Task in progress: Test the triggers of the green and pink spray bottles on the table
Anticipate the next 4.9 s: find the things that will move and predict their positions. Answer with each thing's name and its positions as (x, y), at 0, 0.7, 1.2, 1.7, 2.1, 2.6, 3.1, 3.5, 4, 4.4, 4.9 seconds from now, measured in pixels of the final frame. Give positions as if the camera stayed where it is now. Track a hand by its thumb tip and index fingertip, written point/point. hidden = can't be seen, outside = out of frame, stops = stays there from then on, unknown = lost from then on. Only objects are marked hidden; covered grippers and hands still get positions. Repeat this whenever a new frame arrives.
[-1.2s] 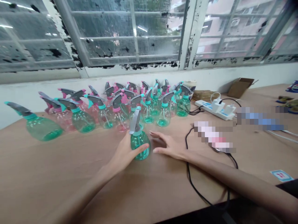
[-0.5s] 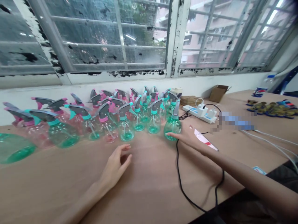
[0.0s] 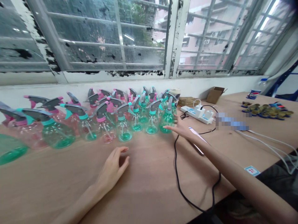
green spray bottle with grey head: (173, 104) (173, 105) (188, 109) (141, 179) (130, 184) (125, 170) (122, 167) (116, 159) (108, 151) (108, 153) (113, 152)
left hand: (127, 157)/(127, 151) (126, 155)/(126, 150) (126, 157)/(127, 151) (132, 170)/(133, 159) (144, 191)/(136, 158) (131, 177)/(129, 153) (127, 172)/(121, 144) (137, 143)/(133, 126) (127, 143)/(133, 131) (127, 147)/(136, 139) unknown
right hand: (164, 126)/(171, 114) (170, 107)/(171, 104) (185, 106)/(192, 105) (149, 169)/(154, 155) (142, 175)/(147, 157) (141, 181)/(145, 151) (135, 181)/(139, 151) (124, 180)/(135, 152) (126, 178)/(131, 155) (136, 157)/(137, 152) (137, 157)/(139, 149)

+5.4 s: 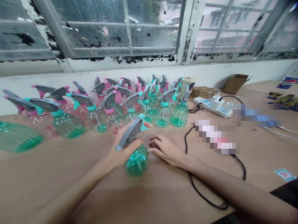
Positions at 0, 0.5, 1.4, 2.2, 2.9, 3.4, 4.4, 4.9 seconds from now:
green spray bottle with grey head: (136, 154) (136, 154) (134, 153) (137, 152) (135, 152) (133, 154) (146, 153) (153, 127)
left hand: (141, 140)/(150, 126) (143, 139)/(150, 124) (143, 139)/(152, 126) (145, 136)/(150, 126) (143, 137)/(144, 136) (142, 140)/(148, 127) (156, 134)/(153, 120) (108, 150)/(106, 143)
right hand: (149, 151)/(149, 147) (148, 158)/(144, 148) (149, 174)/(144, 152) (149, 166)/(144, 150) (149, 163)/(144, 150) (150, 163)/(144, 151) (142, 181)/(146, 139) (146, 142)/(161, 129)

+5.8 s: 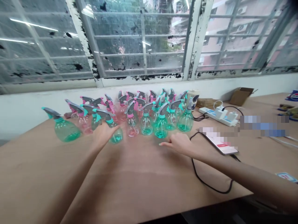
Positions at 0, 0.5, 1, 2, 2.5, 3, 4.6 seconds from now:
pale green spray bottle with grey head: (113, 129) (145, 158) (150, 158) (151, 150) (152, 147) (152, 148) (155, 149)
left hand: (120, 124)/(110, 124) (153, 158)/(150, 145) (155, 155)/(148, 131) unknown
right hand: (160, 143)/(173, 148) (153, 178)/(149, 141) (153, 179)/(152, 151) (164, 153)/(160, 141) (166, 136)/(167, 141) (167, 134)/(173, 131) (166, 136)/(171, 132)

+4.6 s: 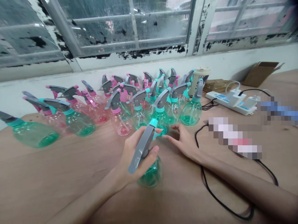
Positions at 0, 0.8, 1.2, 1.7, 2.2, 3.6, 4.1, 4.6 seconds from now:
pale green spray bottle with grey head: (149, 164) (151, 168) (154, 171) (146, 163) (91, 146) (102, 119) stops
left hand: (158, 145)/(161, 131) (159, 150)/(163, 136) (161, 152)/(166, 138) (152, 142)/(154, 132) (81, 123)/(80, 121) unknown
right hand: (165, 135)/(172, 129) (165, 136)/(171, 130) (165, 136)/(171, 129) (165, 136)/(171, 129) (170, 132)/(174, 125) (168, 133)/(174, 126) (172, 128)/(179, 127) (161, 165)/(163, 143)

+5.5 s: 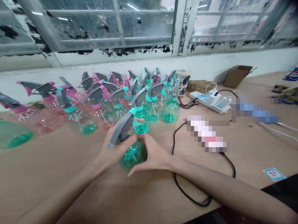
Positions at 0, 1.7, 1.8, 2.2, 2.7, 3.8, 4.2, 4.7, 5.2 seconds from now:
green spray bottle with grey head: (132, 149) (124, 150) (124, 150) (124, 150) (126, 150) (127, 150) (126, 150) (127, 151) (124, 151)
left hand: (137, 134)/(142, 118) (131, 140)/(142, 128) (132, 141)/(144, 125) (133, 140)/(145, 128) (132, 140)/(143, 127) (133, 140)/(144, 125) (141, 138)/(140, 131) (136, 139)/(144, 126) (135, 139)/(140, 135)
right hand: (130, 177)/(133, 138) (149, 146)/(149, 144) (149, 144)/(149, 143) (150, 144)/(150, 142) (151, 142)/(151, 140) stops

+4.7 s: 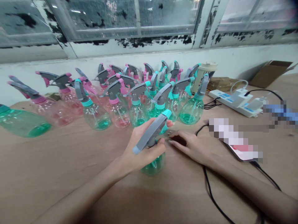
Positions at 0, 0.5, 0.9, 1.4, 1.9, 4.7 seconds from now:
green spray bottle with grey head: (153, 153) (151, 154) (152, 153) (153, 153) (153, 153) (77, 120)
left hand: (164, 141)/(171, 125) (164, 141)/(169, 137) (166, 137)/(169, 128) (165, 138)/(170, 124) (166, 138)/(171, 124) (15, 117)/outside

